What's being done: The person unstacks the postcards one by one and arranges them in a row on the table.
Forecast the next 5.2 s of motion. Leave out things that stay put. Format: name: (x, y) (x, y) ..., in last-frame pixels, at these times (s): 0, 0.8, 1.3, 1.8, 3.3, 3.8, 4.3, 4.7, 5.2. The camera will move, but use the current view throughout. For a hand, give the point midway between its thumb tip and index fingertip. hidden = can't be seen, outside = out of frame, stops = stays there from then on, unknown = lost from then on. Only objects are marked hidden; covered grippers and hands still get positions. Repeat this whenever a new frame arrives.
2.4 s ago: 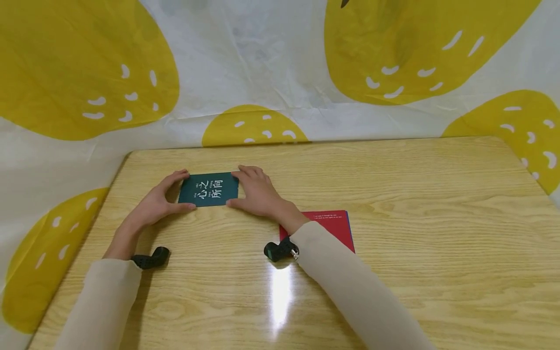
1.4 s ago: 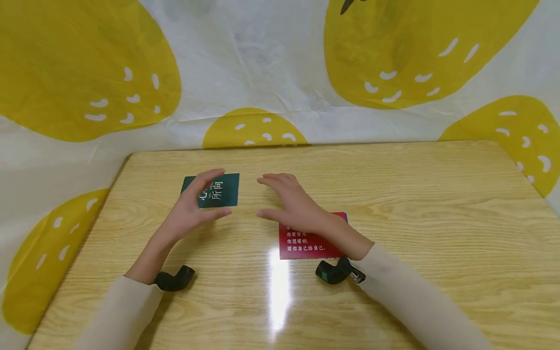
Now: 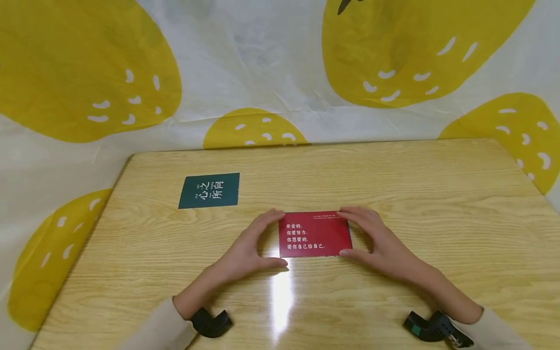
red postcard with white text: (315, 233) (315, 233) (315, 233) (316, 232) (309, 225) (301, 208) (288, 192) (281, 183) (276, 179)
left hand: (291, 240) (291, 237) (291, 236) (291, 236) (282, 226) (273, 211) (261, 195) (255, 187) (253, 181)
right hand: (345, 235) (343, 237) (344, 236) (345, 235) (346, 230) (338, 212) (324, 194) (315, 184) (307, 179)

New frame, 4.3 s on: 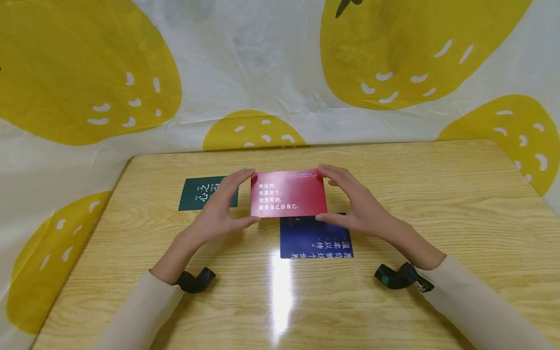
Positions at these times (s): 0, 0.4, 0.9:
red postcard with white text: (288, 193) (281, 184) (276, 180)
left hand: (261, 197) (255, 189) (253, 182)
right hand: (324, 195) (315, 186) (307, 180)

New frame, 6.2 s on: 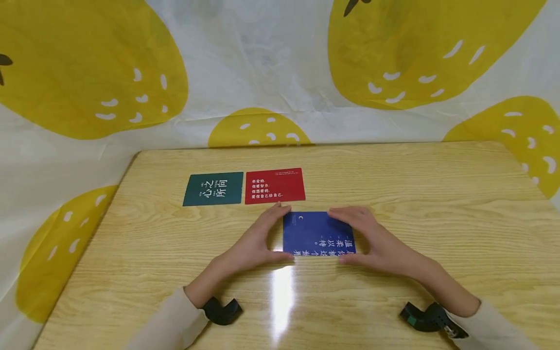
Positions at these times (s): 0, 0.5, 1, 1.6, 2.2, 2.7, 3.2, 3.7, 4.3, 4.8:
blue postcard with crescent moon: (318, 233) (318, 233) (318, 234) (317, 234) (317, 233) (318, 231) (318, 223) (321, 212) (331, 194) (335, 182)
left hand: (298, 235) (298, 236) (297, 234) (297, 234) (296, 232) (297, 228) (297, 221) (299, 212) (309, 194) (314, 182)
right hand: (339, 238) (345, 236) (346, 236) (345, 237) (344, 236) (345, 237) (347, 230) (355, 217) (367, 198) (368, 185)

